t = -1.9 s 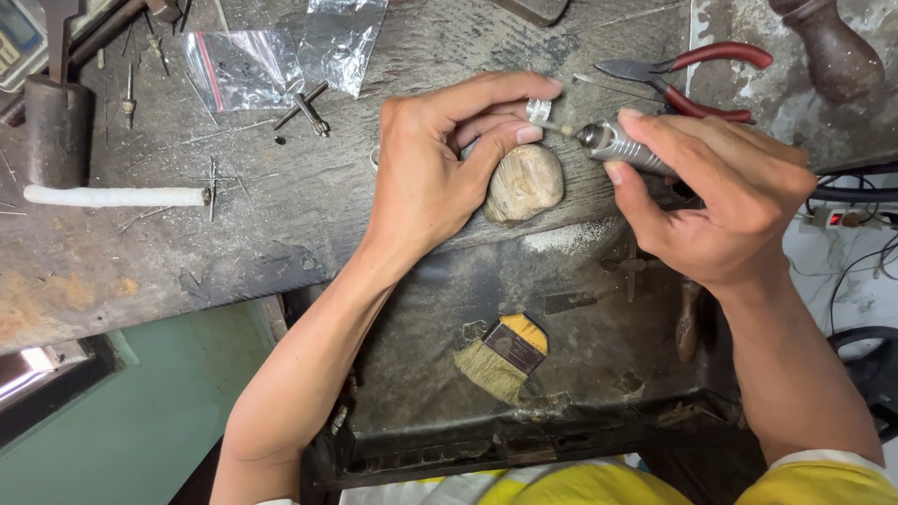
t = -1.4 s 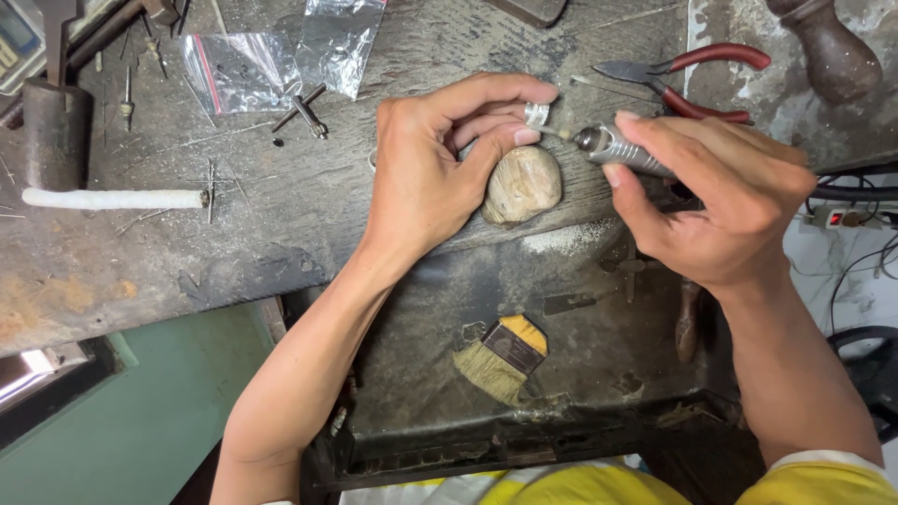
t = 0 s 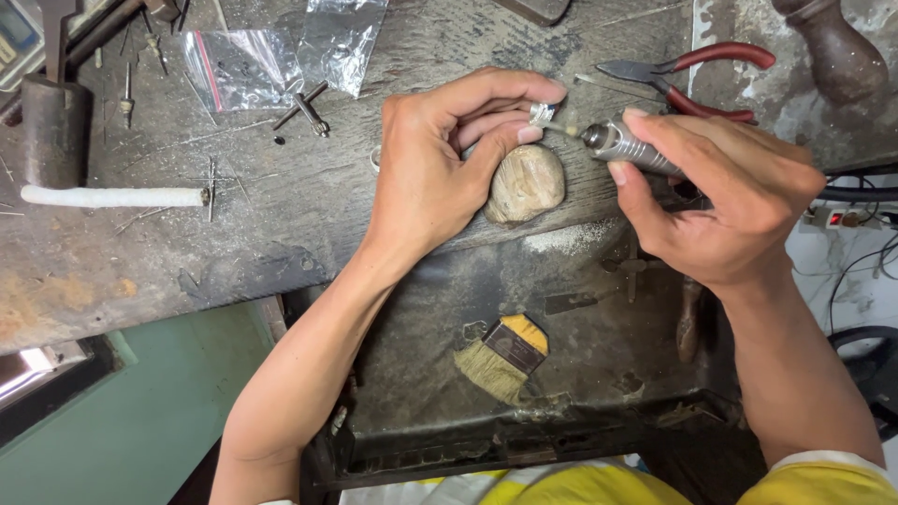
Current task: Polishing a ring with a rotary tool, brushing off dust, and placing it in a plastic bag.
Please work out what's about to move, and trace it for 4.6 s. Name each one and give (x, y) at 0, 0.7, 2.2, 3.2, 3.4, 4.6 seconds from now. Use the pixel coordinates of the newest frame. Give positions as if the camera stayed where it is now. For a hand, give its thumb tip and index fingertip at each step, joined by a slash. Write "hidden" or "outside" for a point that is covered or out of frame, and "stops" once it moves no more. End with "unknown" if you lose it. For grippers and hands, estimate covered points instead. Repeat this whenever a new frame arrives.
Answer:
metal rotary tool handpiece: (636, 149) (637, 150) (637, 148) (636, 148) (637, 147) (667, 144)
right hand: (621, 153)/(630, 118) (625, 151)/(632, 116) (624, 151)/(635, 116) (620, 151)/(633, 116) (620, 150)/(634, 113) (653, 142)/(671, 109)

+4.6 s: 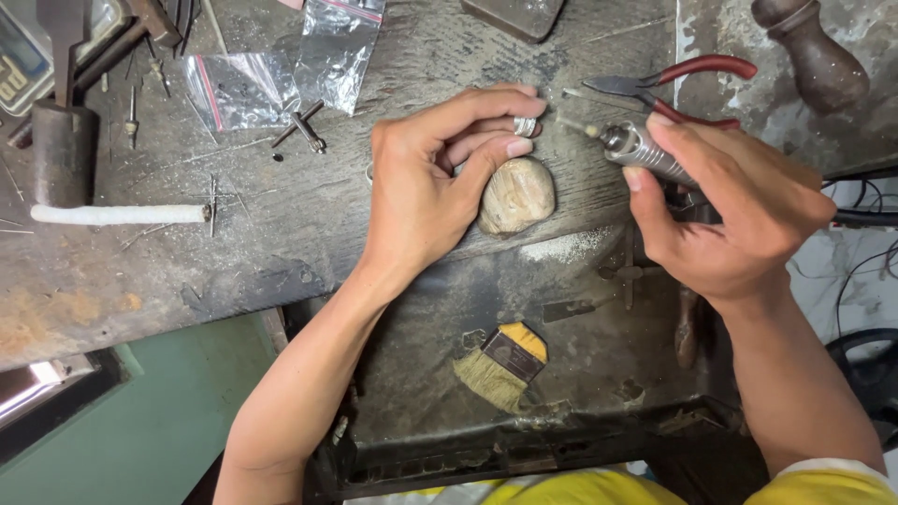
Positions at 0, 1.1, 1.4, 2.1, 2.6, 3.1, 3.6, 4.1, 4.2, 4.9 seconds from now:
left hand: (527, 138)/(536, 108) (528, 135)/(522, 64) (529, 140)/(528, 79) (525, 142)/(528, 98) (525, 138)/(538, 76) (532, 141)/(552, 110) stops
right hand: (639, 154)/(655, 122) (633, 151)/(647, 116) (632, 151)/(647, 116) (632, 157)/(645, 121) (634, 164)/(651, 127) (628, 168)/(643, 133) (632, 163)/(642, 128) (634, 160)/(643, 128) (624, 168)/(637, 134) (627, 167)/(638, 132)

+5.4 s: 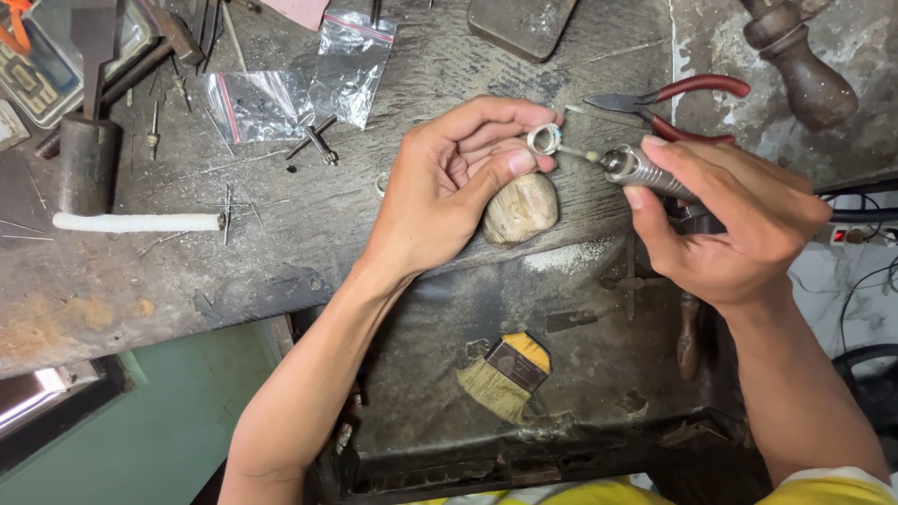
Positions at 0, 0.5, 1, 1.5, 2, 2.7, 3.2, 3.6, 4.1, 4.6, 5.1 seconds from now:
left hand: (535, 156)/(548, 123) (538, 154)/(557, 125) (538, 156)/(563, 130) (538, 156)/(566, 133) (540, 154)/(566, 134) (540, 156)/(567, 136) (537, 154)/(562, 138) (537, 156)/(562, 136) (535, 156)/(560, 136) stops

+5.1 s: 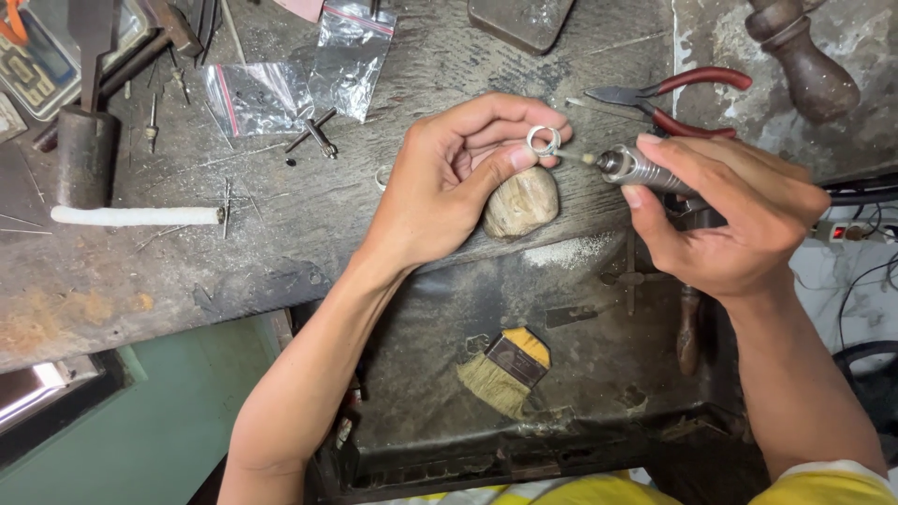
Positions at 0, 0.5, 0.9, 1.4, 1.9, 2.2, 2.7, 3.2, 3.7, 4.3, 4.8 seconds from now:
silver ring with blue stone: (543, 140) (528, 122) (527, 126) (541, 139) (541, 140) (541, 140) (541, 139) (545, 138) (551, 136) stops
left hand: (539, 150)/(557, 124) (547, 146)/(537, 106) (558, 148)/(527, 117) (561, 160)/(554, 121) (559, 162)/(550, 127) (558, 160)/(552, 125) (560, 162)/(550, 123) (558, 158)/(568, 117) (560, 157)/(579, 115) stops
right hand: (630, 179)/(645, 142) (627, 174)/(638, 136) (626, 171)/(639, 136) (629, 171)/(642, 135) (635, 173)/(645, 135) (629, 177)/(642, 139) (631, 177)/(640, 142) (647, 171)/(664, 132) (638, 175)/(651, 140) (639, 168)/(654, 133) (643, 168)/(659, 129)

